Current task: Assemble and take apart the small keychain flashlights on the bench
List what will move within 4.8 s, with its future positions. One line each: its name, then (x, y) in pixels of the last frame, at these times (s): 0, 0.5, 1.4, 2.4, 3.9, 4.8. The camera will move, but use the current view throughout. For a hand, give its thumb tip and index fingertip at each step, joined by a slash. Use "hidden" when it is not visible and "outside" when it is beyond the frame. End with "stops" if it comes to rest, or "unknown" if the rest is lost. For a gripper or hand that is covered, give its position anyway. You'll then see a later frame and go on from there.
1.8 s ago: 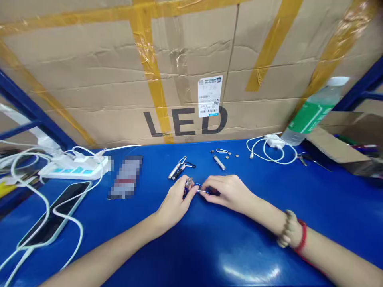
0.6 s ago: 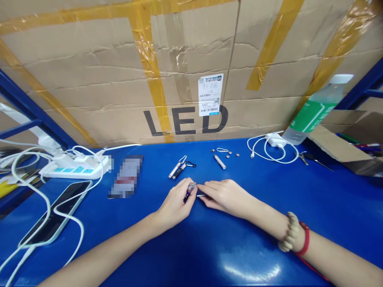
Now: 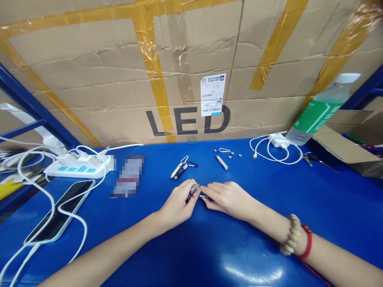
blue keychain flashlight: (191, 193) (193, 194) (197, 192) (190, 189) (183, 175) (181, 176)
blue carabiner clip: (203, 195) (201, 190) (201, 183) (199, 178) (195, 176) (195, 175)
pale pink-silver flashlight body: (222, 163) (222, 163) (222, 163) (222, 163) (213, 176) (198, 197)
left hand: (199, 189)/(193, 199) (199, 191)/(194, 199) (202, 195)/(205, 191) (192, 192)/(194, 185) (195, 188)/(199, 181) (203, 196)/(199, 204)
right hand: (203, 197)/(202, 194) (203, 193)/(202, 194) (208, 189)/(198, 182) (213, 175)/(208, 167) (211, 178)/(206, 174) (216, 170)/(214, 163)

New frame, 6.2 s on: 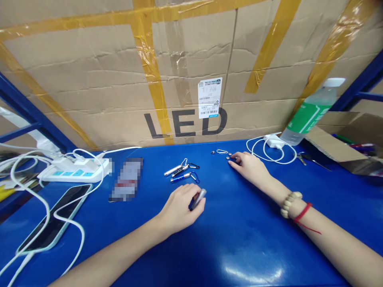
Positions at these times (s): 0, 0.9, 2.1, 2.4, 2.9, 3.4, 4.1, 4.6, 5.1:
pale pink-silver flashlight body: (199, 199) (199, 190) (195, 190) (196, 191) (195, 191) (197, 191) (199, 193) (197, 192) (194, 193)
button cell battery: (237, 159) (225, 166) (202, 183) (200, 188) (199, 189) hidden hidden hidden hidden
button cell battery: (227, 158) (227, 158) (227, 158) (227, 158) (227, 158) (227, 158) hidden hidden (220, 166)
left hand: (203, 198)/(200, 203) (199, 190)/(204, 190) (199, 192)/(199, 185) (200, 193)/(201, 187) (199, 192)/(199, 186) (200, 194)/(201, 186) (202, 194)/(205, 194) (200, 193)/(201, 196) (201, 194)/(198, 192)
right hand: (231, 161)/(231, 159) (225, 167)/(226, 169) (205, 185)/(202, 185) (204, 192)/(201, 190) (203, 192)/(199, 192) (206, 187)/(203, 188) (223, 166)/(224, 158) (223, 167)/(221, 161) (221, 168)/(219, 169)

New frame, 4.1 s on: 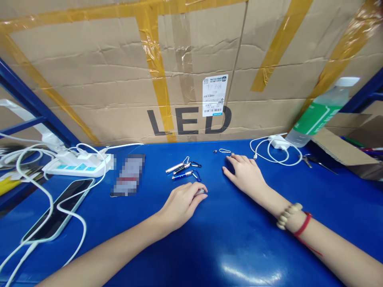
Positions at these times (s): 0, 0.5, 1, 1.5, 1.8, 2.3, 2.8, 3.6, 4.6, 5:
pale pink-silver flashlight body: (200, 191) (199, 191) (195, 191) (195, 189) (195, 192) (196, 198) (195, 199) (198, 197) stops
button cell battery: hidden hidden (222, 166) (220, 169) (212, 172) (200, 192) (200, 196) hidden hidden hidden
left hand: (203, 193)/(206, 193) (202, 192)/(203, 195) (202, 193)/(200, 191) (200, 192)/(202, 187) (201, 193)/(202, 189) (210, 205)/(195, 195) (209, 203)/(196, 196) (206, 199)/(199, 196) (206, 200)/(204, 192) (204, 198)/(206, 189)
right hand: (225, 166)/(227, 157) (225, 166)/(224, 160) (223, 168)/(222, 168) (222, 168)/(223, 171) (214, 172)/(213, 173) (205, 194)/(198, 190) (205, 199)/(199, 199) (224, 165)/(226, 155) (224, 164)/(227, 149) (226, 165)/(220, 153)

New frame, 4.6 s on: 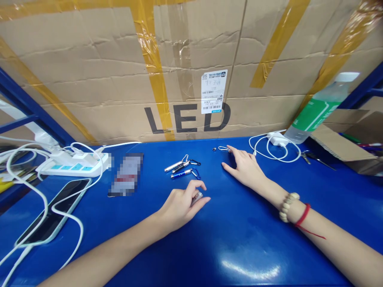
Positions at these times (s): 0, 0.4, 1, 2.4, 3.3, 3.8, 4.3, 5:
pale pink-silver flashlight body: (197, 196) (196, 193) (195, 195) (194, 202) (195, 204) (197, 205) (197, 205) (187, 189)
button cell battery: hidden hidden (219, 166) (198, 194) hidden hidden hidden hidden
small metal flashlight end cap: (214, 149) (214, 149) (214, 149) (214, 149) (214, 149) (214, 149) (213, 150) (214, 162)
left hand: (206, 198)/(204, 191) (204, 196)/(205, 187) (204, 193)/(203, 196) (202, 201)/(199, 195) (199, 198)/(204, 196) (200, 200)/(209, 194) (202, 198)/(210, 194) (196, 183)/(196, 182)
right hand: (223, 162)/(226, 146) (225, 162)/(220, 151) (221, 165)/(218, 161) (202, 204)/(195, 200) (214, 171)/(210, 163) (212, 167)/(211, 151) (212, 166)/(211, 152) (215, 163)/(216, 163)

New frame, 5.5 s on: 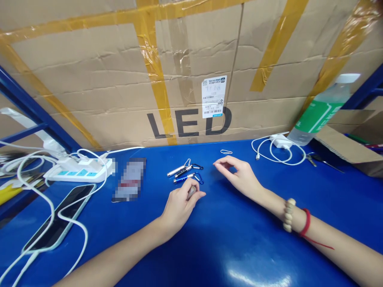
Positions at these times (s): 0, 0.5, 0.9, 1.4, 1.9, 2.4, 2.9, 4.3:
pale pink-silver flashlight body: (191, 192) (199, 190) (202, 188) (203, 191) (206, 197) (206, 199) (206, 201) (202, 191)
small metal flashlight end cap: (214, 164) (209, 176) (208, 183) (208, 188) (212, 197) (211, 199) (211, 200) (208, 190)
left hand: (200, 190)/(197, 194) (201, 193)/(205, 191) (201, 192)/(207, 190) (202, 192)/(207, 192) (206, 199)/(213, 201) (207, 200)/(213, 203) (206, 201)/(209, 204) (203, 193)/(208, 191)
right hand: (217, 165)/(215, 166) (211, 178)/(208, 178) (209, 181)/(208, 181) (208, 188)/(209, 188) (209, 199)/(216, 199) (210, 201)/(212, 207) (210, 205)/(212, 212) (210, 194)/(208, 186)

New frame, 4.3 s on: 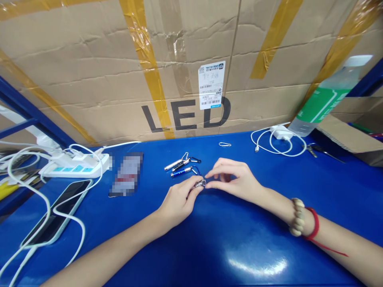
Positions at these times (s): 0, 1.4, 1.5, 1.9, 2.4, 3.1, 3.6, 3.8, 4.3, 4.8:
pale pink-silver flashlight body: (199, 184) (202, 192) (202, 191) (201, 190) (201, 189) (201, 187) (202, 189) (202, 189) (201, 184) (190, 178)
small metal flashlight end cap: (204, 183) (208, 192) (208, 191) (206, 190) (206, 189) (206, 186) (209, 188) hidden hidden hidden
left hand: (200, 186)/(206, 184) (202, 193)/(206, 194) (202, 192)/(206, 193) (201, 191)/(206, 192) (202, 190)/(206, 190) (204, 188)/(208, 186) (205, 192)/(208, 187) (205, 191)/(208, 187) (202, 186)/(206, 182) (196, 176)/(198, 172)
right hand: (207, 187)/(205, 179) (206, 193)/(208, 190) (206, 192)/(209, 190) (204, 191)/(214, 193) (204, 193)/(213, 193) (205, 190)/(211, 189) (218, 161)/(219, 148) (219, 162)/(219, 149) (229, 148)/(225, 151) (230, 148)/(225, 153)

